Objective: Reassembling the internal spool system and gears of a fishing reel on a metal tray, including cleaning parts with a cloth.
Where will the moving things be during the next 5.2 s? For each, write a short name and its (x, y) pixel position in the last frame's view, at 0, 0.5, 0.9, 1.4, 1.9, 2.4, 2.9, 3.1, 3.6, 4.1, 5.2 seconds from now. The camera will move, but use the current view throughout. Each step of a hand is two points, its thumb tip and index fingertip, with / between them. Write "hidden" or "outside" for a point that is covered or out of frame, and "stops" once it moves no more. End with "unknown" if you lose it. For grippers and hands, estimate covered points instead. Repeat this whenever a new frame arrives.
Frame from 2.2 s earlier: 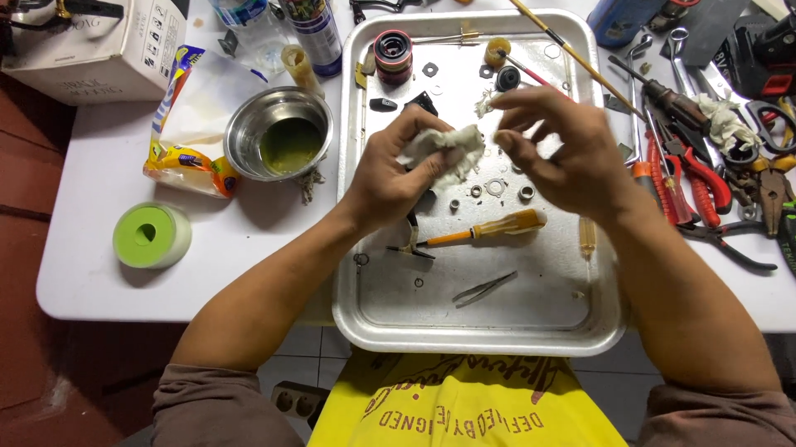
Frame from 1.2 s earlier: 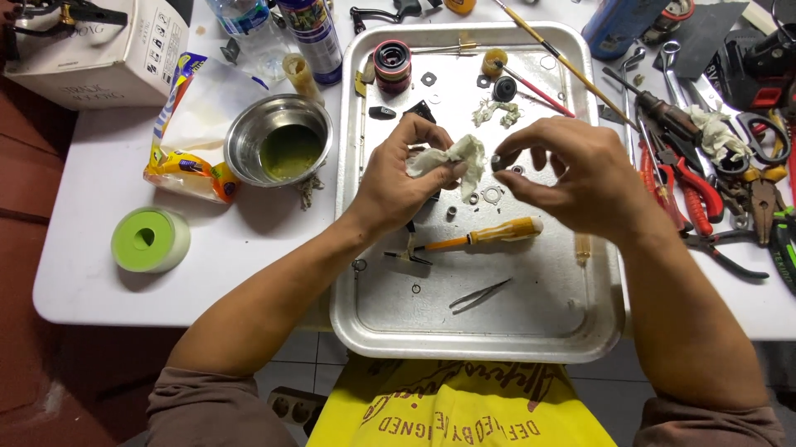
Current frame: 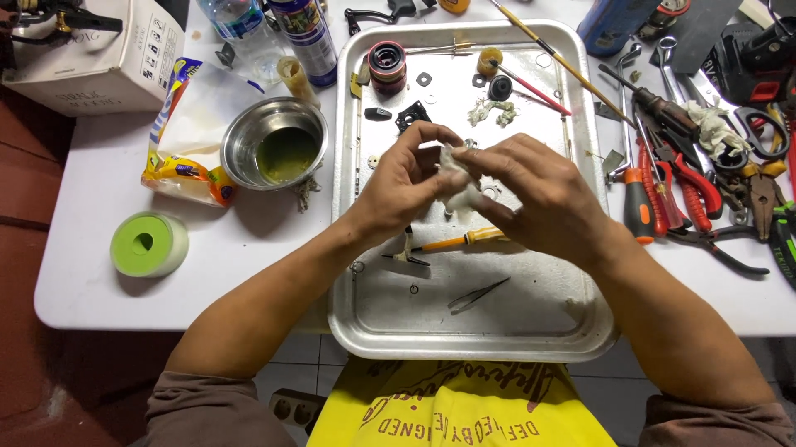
crumpled white cleaning cloth: (458, 180) (449, 178) (450, 180) (436, 165) (437, 178) (457, 161) (469, 187) (469, 187) (467, 167) (460, 166) (456, 178)
left hand: (464, 180)/(459, 146) (452, 161)/(446, 159) (455, 172)/(452, 162) (437, 154)/(440, 132) (436, 167)/(442, 152) (452, 167)/(447, 116) (454, 171)/(456, 170) (451, 174)/(458, 166) (460, 181)/(459, 149) (461, 175)/(462, 148) (459, 187)/(459, 139)
right hand: (460, 202)/(459, 154) (456, 206)/(468, 151) (462, 201)/(471, 148) (458, 201)/(468, 155) (458, 208)/(465, 157) (466, 194)/(475, 142) (470, 190)/(471, 165) (466, 197)/(469, 170) (479, 177)/(480, 152) (467, 196)/(477, 160) (469, 181)/(468, 167)

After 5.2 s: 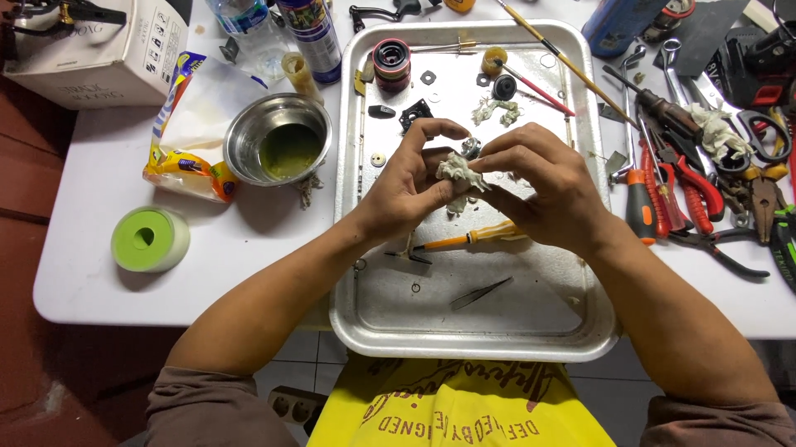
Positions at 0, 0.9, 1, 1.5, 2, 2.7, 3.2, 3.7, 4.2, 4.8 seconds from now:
crumpled white cleaning cloth: (460, 176) (459, 157) (460, 158) (467, 178) (466, 171) (462, 179) (460, 176) stops
small cylindrical metal bearing: hidden (495, 155) (492, 154) hidden hidden (480, 163) (478, 161) hidden hidden hidden
left hand: (463, 186)/(464, 137) (452, 161)/(442, 133) (461, 162)/(448, 138) (467, 174)/(459, 158) (466, 171)/(468, 152) (465, 175)/(462, 159) (463, 173)/(455, 156) (463, 175)/(451, 138) (465, 177)/(455, 126) (463, 175)/(466, 157)
right hand: (473, 180)/(473, 166) (485, 164)/(482, 140) (490, 162)/(484, 137) (479, 179)/(476, 168) (487, 170)/(483, 151) (487, 171)/(480, 154) (486, 172)/(481, 149) (479, 178)/(473, 154) stops

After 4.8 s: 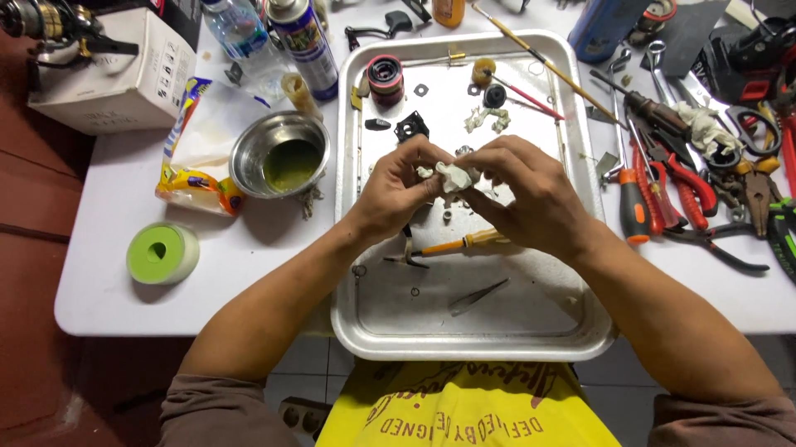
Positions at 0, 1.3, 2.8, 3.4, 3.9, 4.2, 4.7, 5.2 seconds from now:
left hand: (453, 181)/(456, 164) (452, 185)/(452, 141) (451, 188)/(463, 170) (450, 176)/(466, 159) (451, 182)/(451, 158) (452, 175)/(455, 170) (448, 171)/(447, 171) (463, 199)/(460, 168)
right hand: (467, 185)/(462, 163) (466, 188)/(468, 177) (472, 183)/(470, 180) (464, 184)/(467, 186) (461, 186)/(459, 168) (473, 182)/(466, 180) (456, 192)/(466, 181) (470, 181)/(472, 182)

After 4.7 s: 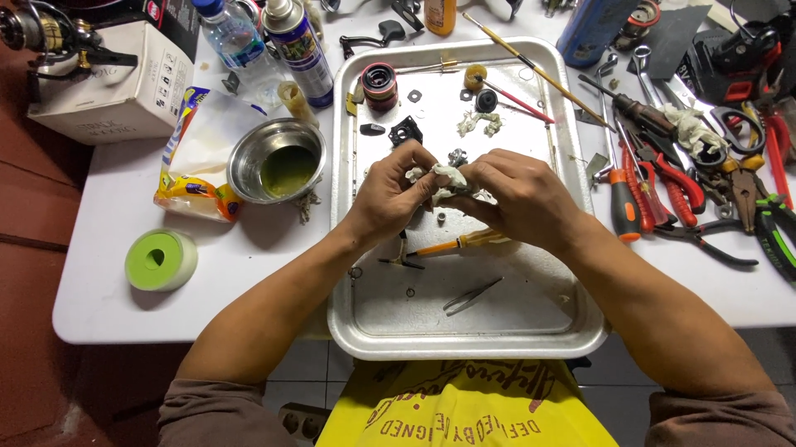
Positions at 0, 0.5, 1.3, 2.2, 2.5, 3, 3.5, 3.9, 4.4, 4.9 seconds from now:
crumpled white cleaning cloth: (445, 180) (447, 174) (465, 163) (464, 163) (463, 166) (461, 167) (458, 172) (447, 176) (436, 164) (445, 174)
left hand: (442, 172)/(441, 172) (456, 200)/(453, 170) (445, 179)/(454, 155) (445, 176)/(451, 159) (447, 175)/(454, 157) (443, 177)/(447, 167) (447, 176)/(450, 162) (446, 176)/(441, 147) (437, 162)/(439, 144) (444, 174)/(438, 147)
right hand: (450, 193)/(460, 182) (463, 182)/(466, 183) (462, 176)/(474, 176) (452, 180)/(465, 174) (458, 178)/(476, 180) (457, 179)/(454, 156) (455, 191)/(459, 165) (459, 185)/(453, 163) (473, 166)/(471, 152) (460, 185)/(451, 150)

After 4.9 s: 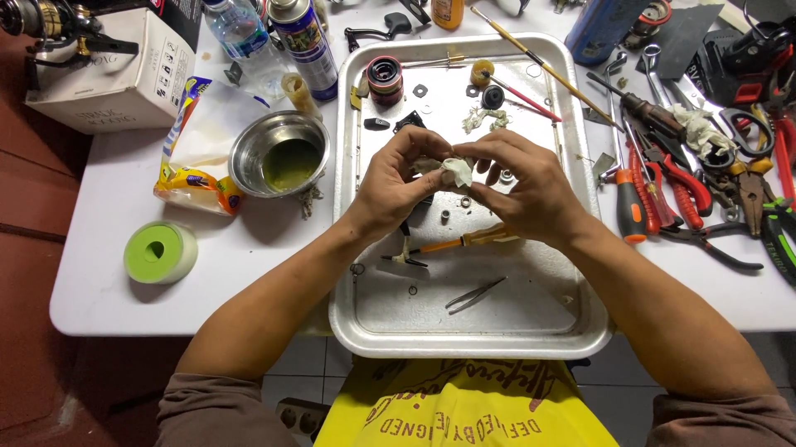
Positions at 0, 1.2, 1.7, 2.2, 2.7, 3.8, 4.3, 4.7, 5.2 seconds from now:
right hand: (466, 183)/(458, 148) (463, 183)/(460, 157) (467, 184)/(465, 156) (472, 177)/(464, 148) (470, 173)/(463, 158) (463, 179)/(458, 157) (467, 185)/(467, 156) (462, 185)/(464, 160) (461, 180)/(467, 167)

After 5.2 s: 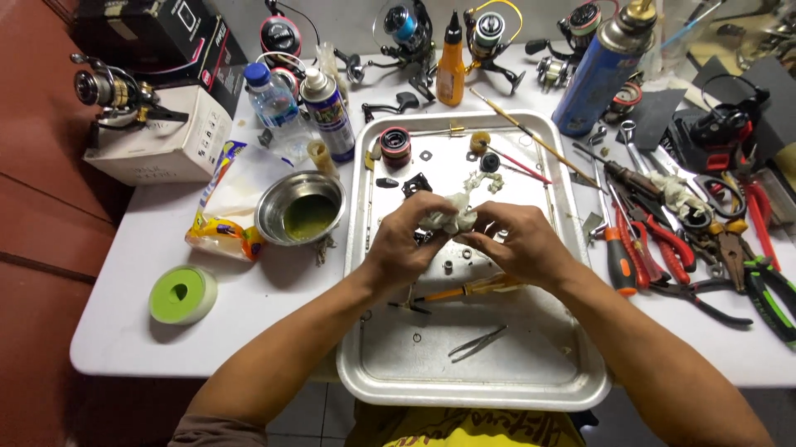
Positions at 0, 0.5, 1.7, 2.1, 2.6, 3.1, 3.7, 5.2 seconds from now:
left hand: (454, 233)/(457, 209) (444, 232)/(452, 210) (451, 234)/(455, 214) (449, 237)/(456, 215) (447, 234)/(455, 212) (439, 214)/(438, 196) (444, 219)/(448, 204) (451, 229)/(446, 196)

